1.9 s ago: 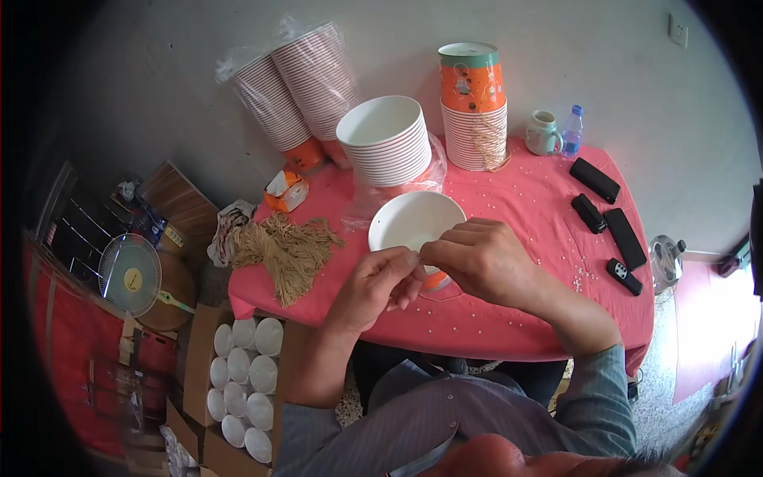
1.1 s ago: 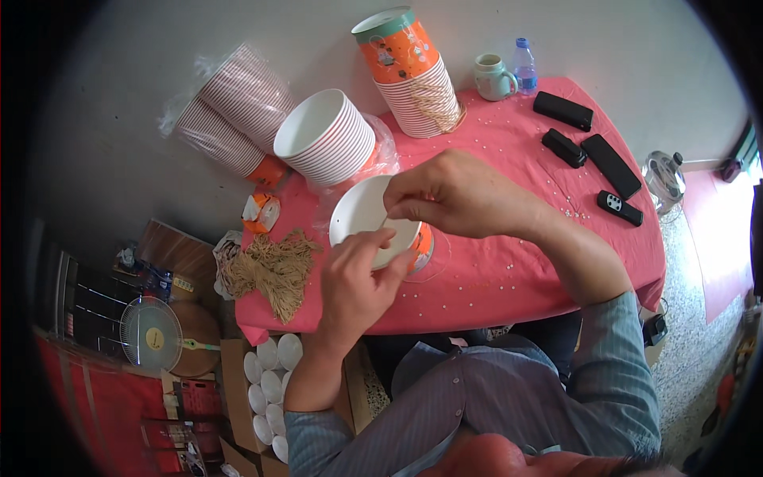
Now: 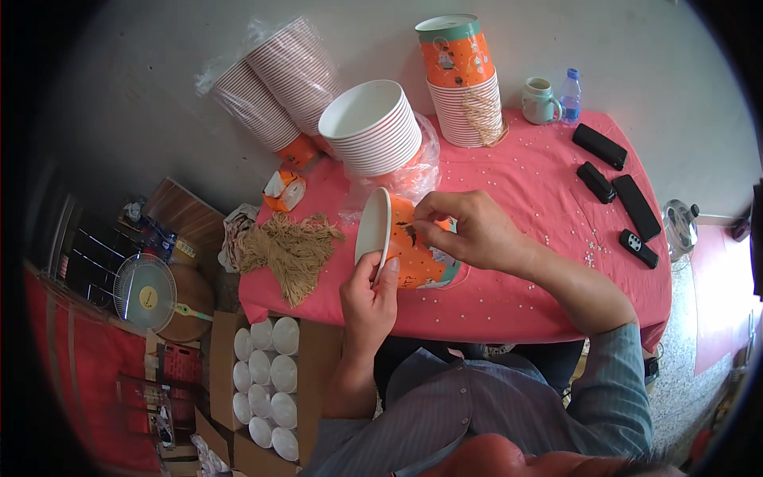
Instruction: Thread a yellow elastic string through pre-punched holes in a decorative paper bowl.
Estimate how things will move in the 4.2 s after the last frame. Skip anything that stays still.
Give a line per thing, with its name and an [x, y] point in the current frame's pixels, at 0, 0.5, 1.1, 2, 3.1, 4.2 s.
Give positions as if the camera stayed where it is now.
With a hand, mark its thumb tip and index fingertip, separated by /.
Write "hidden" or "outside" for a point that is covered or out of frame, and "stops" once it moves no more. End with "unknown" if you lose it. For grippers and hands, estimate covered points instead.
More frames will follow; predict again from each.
yellow elastic string: [412, 224] [417, 219] [424, 218] [427, 215] [442, 222] [436, 201]
left hand: [394, 261]/[393, 258] [402, 267]/[401, 263] [409, 264]/[405, 262] [419, 262]/[412, 259] [431, 218]/[429, 217] [422, 194]/[429, 183]
right hand: [425, 229]/[424, 222] [426, 221]/[425, 213] [434, 222]/[436, 216] [438, 218]/[439, 214] [443, 214]/[442, 213] [434, 182]/[431, 197]

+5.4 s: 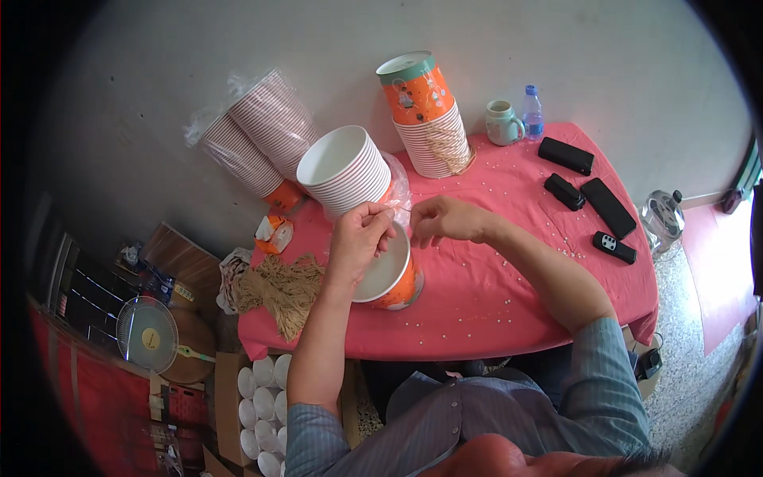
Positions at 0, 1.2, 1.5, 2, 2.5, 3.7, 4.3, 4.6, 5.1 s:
yellow elastic string: [405, 215] [423, 214] [415, 208] [409, 213] [410, 215] [426, 229] [420, 230] stops
left hand: [392, 212]/[394, 215] [413, 232]/[415, 239] [395, 221]/[401, 227] [393, 218]/[402, 223] [400, 219]/[400, 223] [406, 236]/[415, 236] [411, 227]/[421, 227] [411, 230]/[422, 228] [411, 230]/[420, 233]
right hand: [415, 237]/[419, 240] [432, 193]/[429, 188] [433, 194]/[434, 190] [424, 217]/[420, 209] [426, 209]/[425, 206] [432, 207]/[431, 205] [433, 224]/[433, 221] [421, 230]/[418, 224] [418, 220]/[415, 215]

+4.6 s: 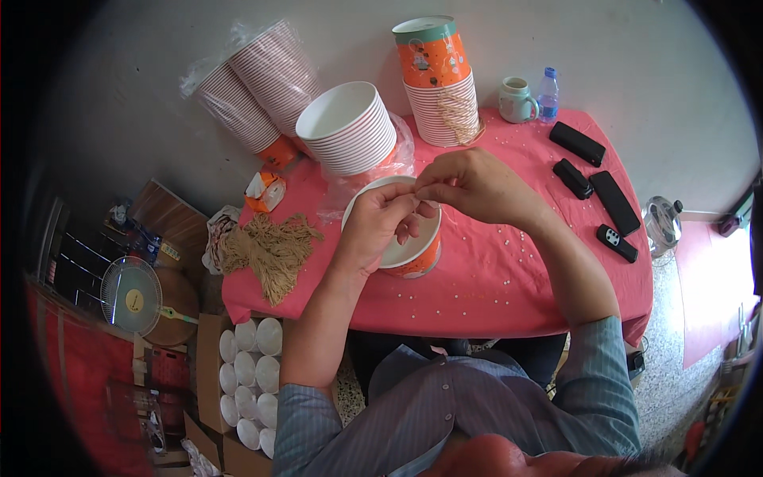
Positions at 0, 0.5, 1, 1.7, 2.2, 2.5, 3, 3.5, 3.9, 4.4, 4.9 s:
left hand: [416, 195]/[428, 195] [417, 195]/[425, 200] [408, 193]/[418, 201] [412, 204]/[416, 221] [416, 206]/[422, 219] [418, 204]/[425, 218] [407, 192]/[418, 203] [405, 184]/[408, 186] [408, 190]/[415, 191] stops

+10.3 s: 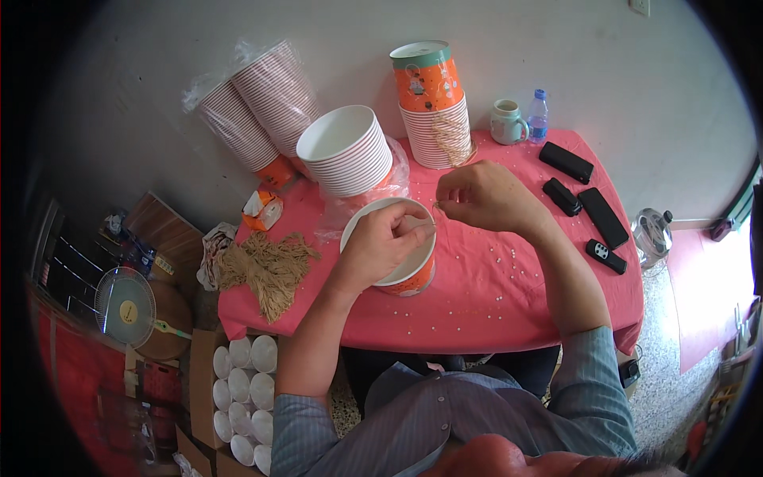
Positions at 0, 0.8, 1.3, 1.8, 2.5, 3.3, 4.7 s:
yellow elastic string: [435, 216] [438, 203] [433, 196] [428, 201] [439, 201] [434, 186] [477, 184]
left hand: [430, 229]/[423, 222] [442, 220]/[429, 218] [431, 196]/[428, 195] [412, 203]/[411, 206] [439, 212]/[436, 201] [427, 200]/[426, 194] [430, 227]/[433, 228]
right hand: [448, 208]/[447, 202] [451, 200]/[449, 195] [445, 203]/[445, 200] [453, 200]/[452, 197] [448, 204]/[447, 198] [445, 170]/[444, 181] [602, 102]/[577, 93]

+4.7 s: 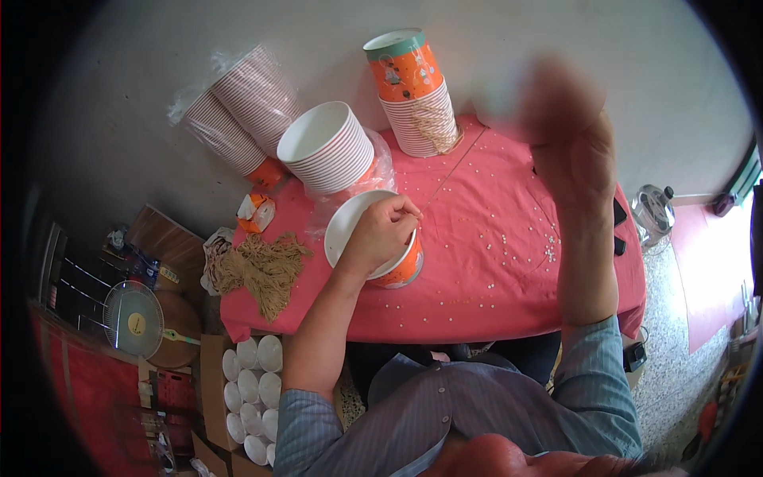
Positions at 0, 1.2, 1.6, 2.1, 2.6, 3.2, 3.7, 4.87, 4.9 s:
orange decorated paper bowl: [376, 240] [376, 240] [376, 240] [376, 240] [376, 240] [376, 240] [385, 237] [406, 235] [406, 236]
yellow elastic string: [451, 172] [386, 230] [363, 242] [364, 261] [361, 280] [359, 256] [363, 245] [445, 225] [444, 225]
left hand: [414, 219]/[417, 219] [366, 242]/[371, 243] [362, 250]/[364, 251] [368, 267]/[365, 272] [369, 288]/[365, 286] [334, 278]/[334, 270] [353, 264]/[350, 245] [377, 275]/[361, 249] [377, 275]/[361, 249]
right hand: [573, 71]/[542, 64] [382, 243]/[356, 208] [376, 246]/[369, 233] [376, 260]/[371, 252] [373, 282]/[371, 276] [377, 258]/[374, 254] [375, 247]/[373, 240] [375, 250]/[379, 248] [375, 250]/[379, 249]

